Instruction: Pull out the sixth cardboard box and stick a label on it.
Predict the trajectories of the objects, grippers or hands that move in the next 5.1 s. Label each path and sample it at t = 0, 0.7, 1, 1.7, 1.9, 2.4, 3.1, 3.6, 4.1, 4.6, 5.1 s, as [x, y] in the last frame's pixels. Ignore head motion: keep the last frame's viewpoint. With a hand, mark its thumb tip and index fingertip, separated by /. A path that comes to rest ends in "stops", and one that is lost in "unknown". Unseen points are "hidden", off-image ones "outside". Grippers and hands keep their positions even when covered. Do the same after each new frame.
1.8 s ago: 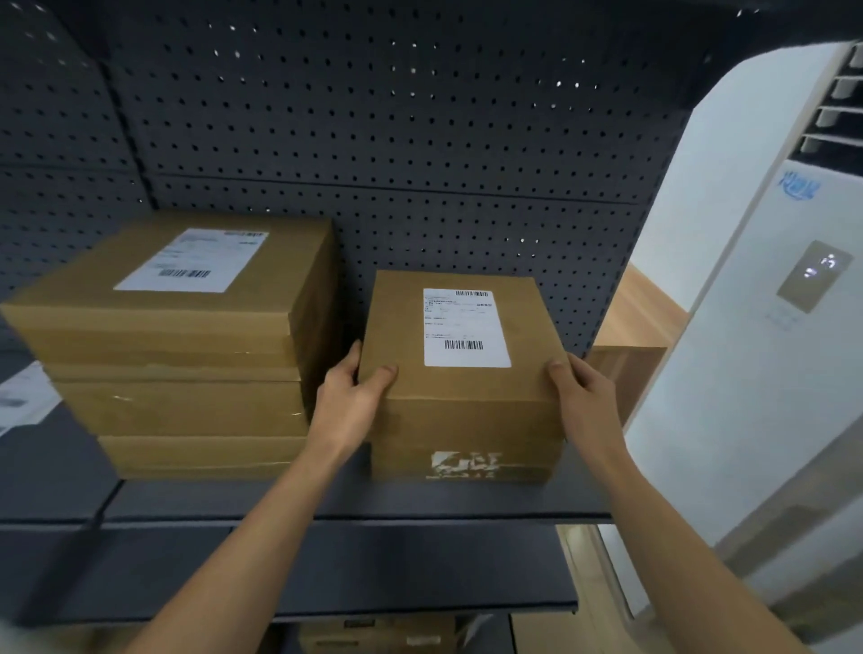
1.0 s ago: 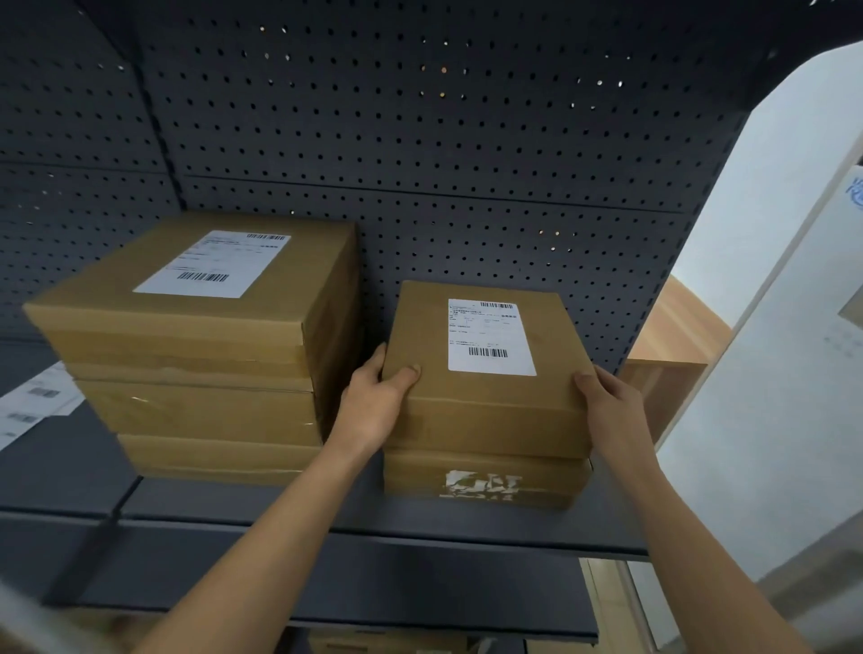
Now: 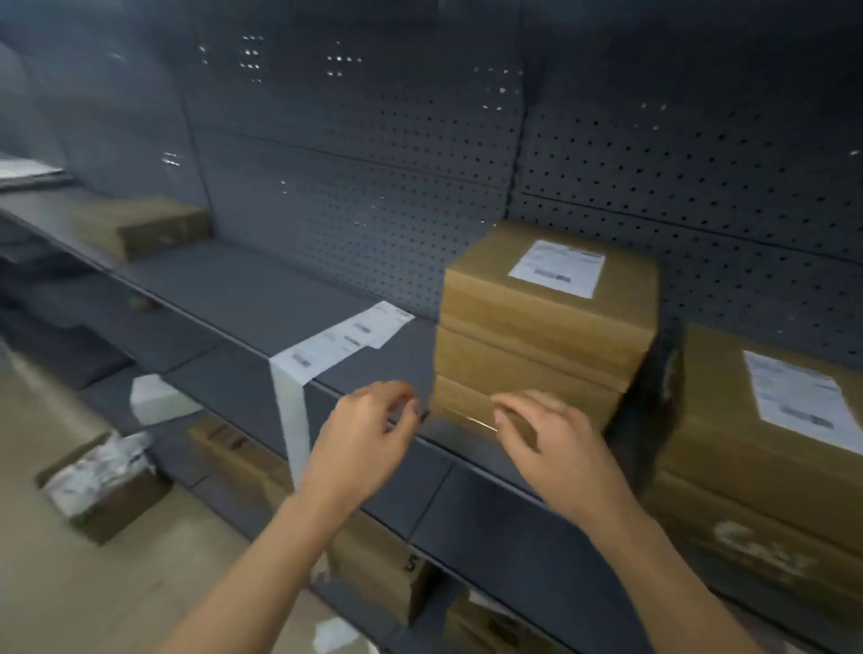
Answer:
cardboard box with clear tape: [140, 225] [140, 225] [140, 225] [140, 225] [140, 225] [140, 225] [131, 222] [134, 223] [157, 224] [212, 259] [243, 271]
left hand: [413, 400]/[417, 405] outside/[14, 402] outside outside outside [7, 217]/[9, 217] [86, 197]/[89, 197] [96, 203]/[105, 211] [119, 207]/[122, 213] [175, 240]/[184, 247] [211, 251]/[221, 255]
right hand: [500, 414]/[490, 401] [143, 357]/[144, 344] [94, 321]/[95, 310] outside outside/[7, 247] [88, 211]/[101, 208] [132, 215]/[173, 214] [135, 219]/[152, 220] [160, 227]/[179, 226] [217, 267]/[238, 262] [259, 280]/[271, 276]

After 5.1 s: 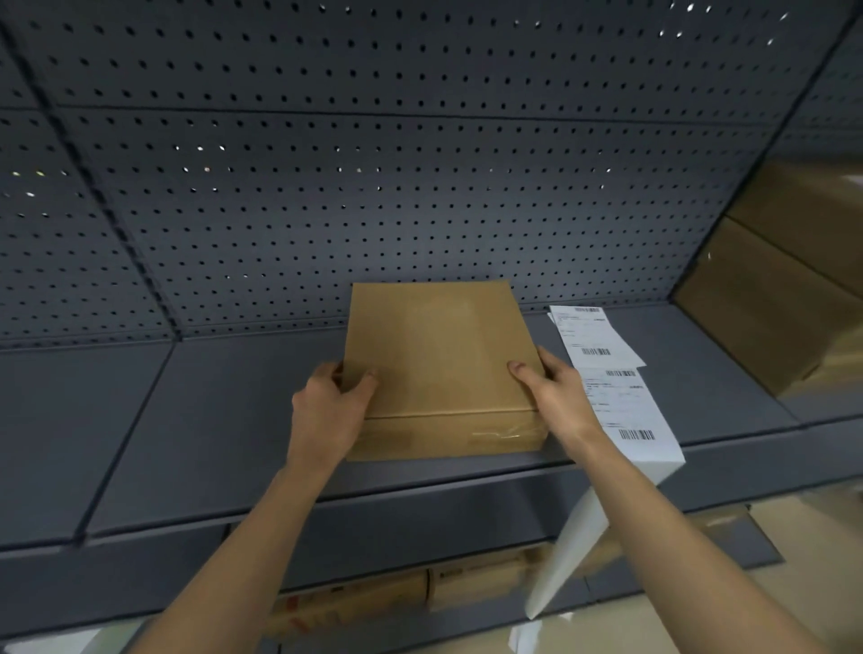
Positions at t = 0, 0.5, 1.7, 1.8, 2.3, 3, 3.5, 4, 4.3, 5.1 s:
white shipping label: [628, 411] [628, 411] [628, 411] [628, 411] [628, 411] [647, 409] [643, 406] [661, 381] [656, 357] [676, 310]
strip of labels on backing paper: [636, 438] [636, 438] [636, 438] [636, 438] [647, 476] [668, 481] [666, 470] [669, 448] [653, 431] [640, 424]
left hand: [371, 366]/[350, 361] [377, 355]/[350, 353] [621, 443]/[620, 449] [632, 465]/[621, 470] [634, 486]/[630, 481] [652, 456]/[663, 455] [648, 448]/[655, 449] [633, 440]/[638, 453] [619, 440]/[619, 452] [614, 467]/[618, 478]
right hand: [513, 366]/[511, 351] [511, 347]/[507, 335] [626, 398]/[612, 388] [634, 415]/[619, 402] [655, 456]/[641, 440] [667, 455]/[653, 444] [673, 429]/[665, 431] [707, 354]/[696, 358] [714, 326]/[698, 331] [755, 267]/[737, 275]

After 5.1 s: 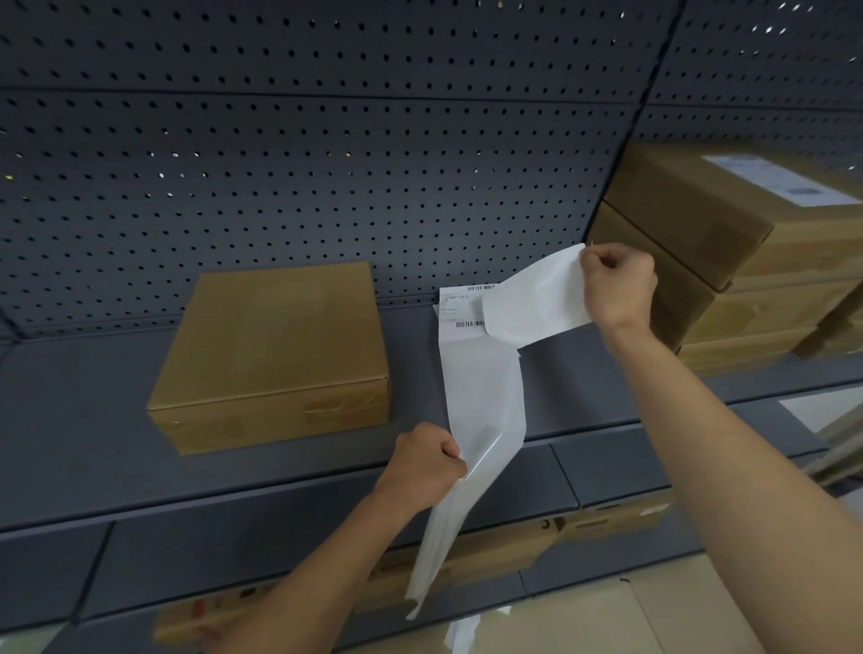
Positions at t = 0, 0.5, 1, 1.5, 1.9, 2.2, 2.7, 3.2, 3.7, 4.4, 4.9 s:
white shipping label: [538, 298] [514, 278] [406, 303] [293, 317] [264, 324] [262, 323] [272, 299] [258, 306] [263, 310] stops
strip of labels on backing paper: [483, 418] [495, 434] [506, 384] stops
left hand: [454, 465]/[455, 475] [472, 454]/[466, 470] [361, 286]/[404, 316] [285, 321]/[306, 324] [244, 317]/[264, 319] [241, 314]/[261, 325] [243, 313]/[253, 309] [236, 331]/[228, 314] [249, 343]/[236, 291] [256, 363]/[235, 280] [261, 362]/[237, 284]
right hand: [592, 251]/[580, 260] [585, 247]/[570, 246] [430, 293]/[423, 292] [305, 393]/[309, 366] [328, 303]/[326, 299] [315, 312]/[315, 316] [321, 290]/[320, 297] [289, 319]/[305, 307] [296, 340]/[311, 315] [296, 352]/[309, 316] [296, 363]/[307, 318]

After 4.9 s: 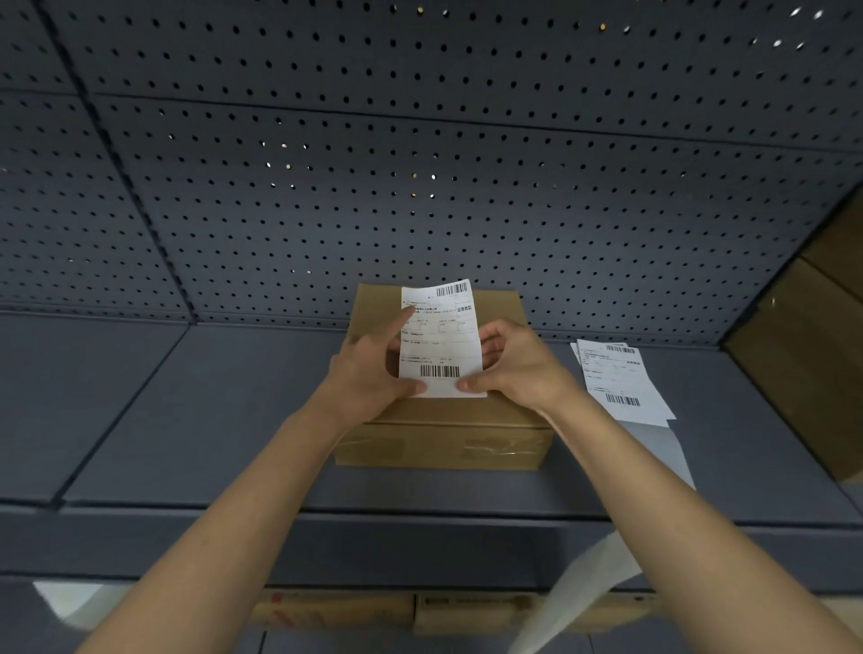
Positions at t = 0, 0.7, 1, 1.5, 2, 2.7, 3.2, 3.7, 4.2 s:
left hand: [426, 387]/[411, 304] [421, 379]/[401, 298] [419, 368]/[367, 300] [412, 338]/[359, 299] [409, 309]/[358, 292] [378, 334]/[364, 340] stops
right hand: [458, 393]/[470, 347] [458, 387]/[480, 327] [459, 376]/[490, 312] [466, 333]/[495, 320] [465, 302]/[496, 309] [442, 356]/[452, 309] [449, 439]/[437, 362] [441, 390]/[435, 327] [434, 431]/[421, 350]

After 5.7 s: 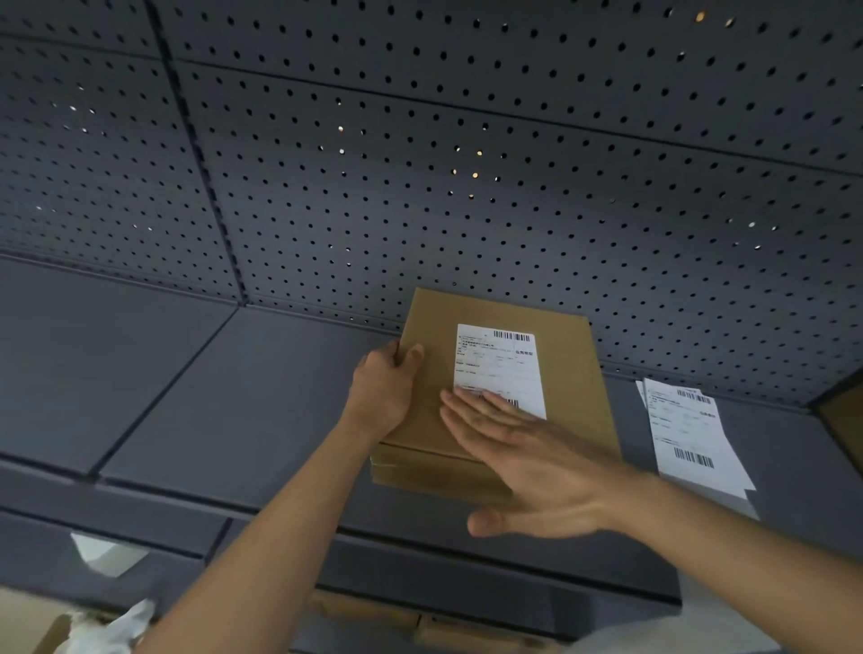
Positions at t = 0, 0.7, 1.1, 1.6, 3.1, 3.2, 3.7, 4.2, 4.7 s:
cardboard box with clear tape: [496, 398] [496, 398] [496, 398] [496, 398] [525, 428] [540, 433] [634, 491] outside hidden
white shipping label: [498, 373] [498, 373] [498, 373] [498, 373] [545, 413] [562, 419] [690, 501] outside hidden
left hand: [418, 341]/[422, 364] [418, 342]/[420, 368] [417, 342]/[418, 370] [417, 340]/[421, 358] [432, 423]/[450, 402] [442, 429]/[459, 406] [501, 487]/[526, 452] outside/[773, 614] outside
right hand: [457, 526]/[439, 401] [437, 389]/[448, 316] [437, 494]/[425, 400] [471, 339]/[476, 302] [641, 448]/[637, 419] [657, 457]/[653, 425] [782, 545]/[763, 486] outside unknown

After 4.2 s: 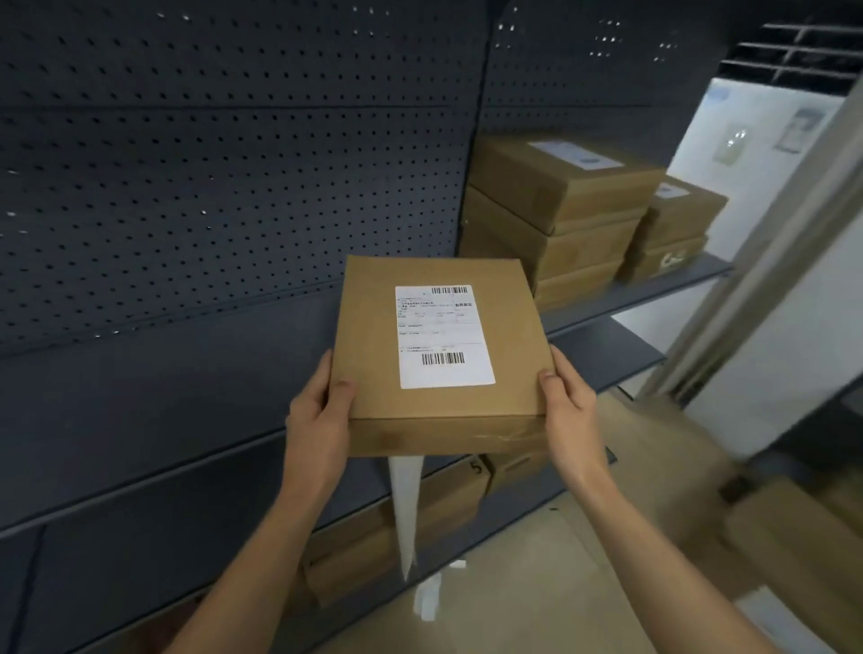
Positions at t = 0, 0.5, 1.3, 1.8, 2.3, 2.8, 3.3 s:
cardboard box with clear tape: [441, 353] [722, 343] outside [803, 159] [730, 141] [701, 157] [715, 153]
white shipping label: [442, 336] [794, 324] outside [859, 135] [784, 113] [753, 126] [766, 123]
left hand: [348, 373]/[344, 335] [616, 338]/[618, 308] [783, 248]/[776, 224] [731, 170]/[709, 152] [703, 142]/[669, 133] [678, 151]/[654, 149] [691, 138]/[659, 127]
right hand: [547, 369]/[534, 338] [826, 382]/[812, 348] outside [859, 175]/[855, 161] [762, 133]/[740, 129] [726, 146]/[710, 139] [736, 137]/[724, 147]

